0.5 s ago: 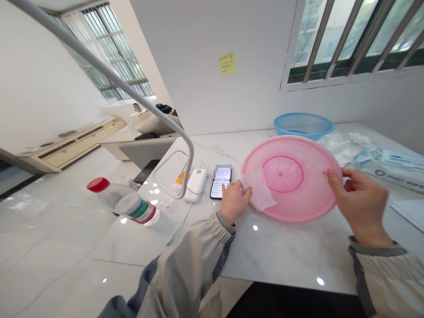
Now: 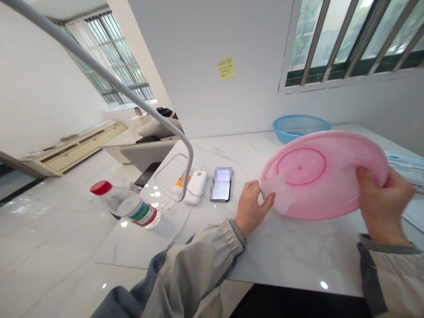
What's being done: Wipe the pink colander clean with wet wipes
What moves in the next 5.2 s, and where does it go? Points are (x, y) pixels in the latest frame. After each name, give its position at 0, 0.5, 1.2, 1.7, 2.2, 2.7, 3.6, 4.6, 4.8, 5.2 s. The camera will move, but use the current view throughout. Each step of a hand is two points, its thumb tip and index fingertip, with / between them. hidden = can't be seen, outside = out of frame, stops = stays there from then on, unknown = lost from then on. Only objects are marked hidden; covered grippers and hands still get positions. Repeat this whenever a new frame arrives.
pink plastic colander: (320, 175) (322, 176) (302, 171) (289, 171) (288, 173) (302, 175) (301, 165) (292, 176) (292, 176) (296, 181)
white wet wipe: (278, 193) (271, 197) (276, 207) (278, 202) (267, 191) (272, 192) (338, 169) (348, 197) (347, 193) (353, 193)
left hand: (273, 194)/(270, 191) (270, 192)/(265, 203) (280, 210)/(278, 215) (279, 198)/(282, 207) (278, 198)/(278, 207) (280, 197)/(288, 211) (278, 195)/(279, 188) (270, 191)/(268, 184) (270, 190)/(268, 184) (258, 182)/(264, 187)

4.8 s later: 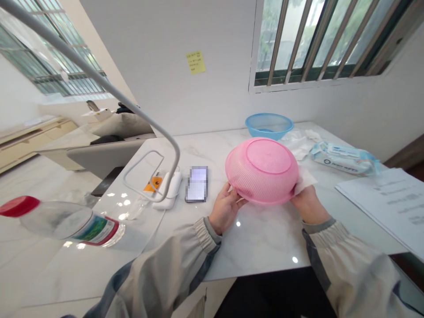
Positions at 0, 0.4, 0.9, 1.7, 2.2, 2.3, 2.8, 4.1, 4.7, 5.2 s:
white wet wipe: (304, 181) (308, 181) (310, 181) stops
left hand: (241, 186)/(241, 180) (231, 180)/(237, 183) (247, 193)/(257, 195) (244, 187)/(252, 187) (242, 188)/(247, 191) (239, 185)/(241, 190) (255, 200)/(259, 191) (253, 193)/(255, 193) (246, 187)/(248, 192) (248, 188)/(247, 194)

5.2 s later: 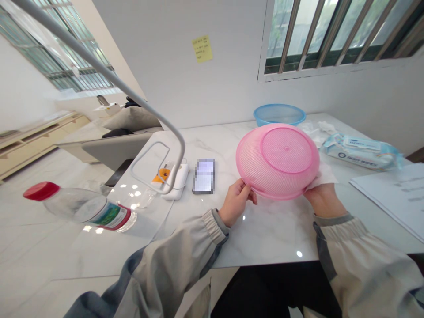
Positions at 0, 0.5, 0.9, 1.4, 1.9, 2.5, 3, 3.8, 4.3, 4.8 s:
pink plastic colander: (278, 161) (279, 163) (277, 160) (278, 161) (272, 163) (274, 169) (273, 165) (271, 169) (276, 165) (271, 168)
left hand: (256, 180)/(254, 186) (263, 189)/(265, 192) (261, 187)/(260, 188) (264, 191)/(266, 191) (253, 188)/(249, 190) (247, 183)/(244, 184) (258, 192)/(261, 194) (247, 193)/(243, 188) (264, 196)/(268, 199) (246, 193)/(244, 194)
right hand: (314, 155)/(316, 149) (311, 159)/(316, 148) (309, 155)/(313, 145) (310, 156)/(316, 148) (301, 155)/(307, 144) (305, 152)/(309, 147) (308, 151)/(309, 145) (301, 154)/(304, 147) (306, 153)/(310, 147) (302, 152)/(304, 146)

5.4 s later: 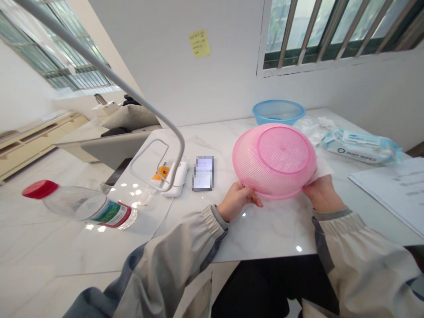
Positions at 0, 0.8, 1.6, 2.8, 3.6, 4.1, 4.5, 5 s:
left hand: (258, 188)/(258, 188) (243, 190)/(239, 185) (261, 190)/(259, 189) (256, 186)/(257, 184) (266, 199)/(272, 190) (265, 200)/(268, 187) (266, 201)/(269, 187) (266, 194)/(270, 181)
right hand: (309, 146)/(310, 140) (299, 150)/(304, 142) (309, 147)/(309, 145) (309, 144)/(308, 141) (303, 149)/(309, 141) (303, 150)/(305, 145) stops

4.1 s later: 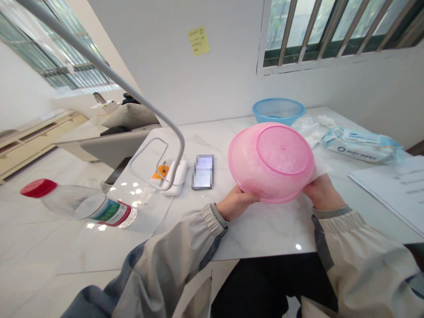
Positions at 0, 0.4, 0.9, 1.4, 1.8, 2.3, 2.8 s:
left hand: (265, 199)/(267, 186) (265, 200)/(268, 186) (266, 193)/(269, 180) (263, 190)/(268, 179) (260, 189)/(265, 177) (267, 192)/(274, 188) (258, 183)/(267, 185)

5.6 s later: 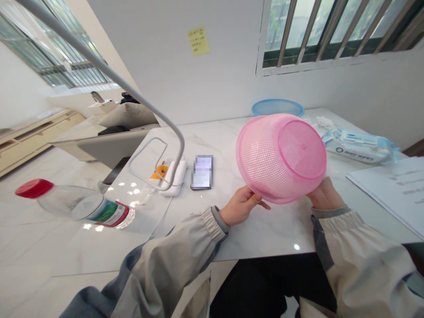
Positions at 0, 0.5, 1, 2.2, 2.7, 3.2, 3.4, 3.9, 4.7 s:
left hand: (264, 194)/(270, 196) (259, 187)/(267, 187) (269, 193)/(278, 193) (269, 194)/(271, 207) (269, 193)/(270, 208) (269, 191)/(270, 207) (269, 191)/(270, 207) (266, 190)/(269, 204) (269, 193)/(271, 210)

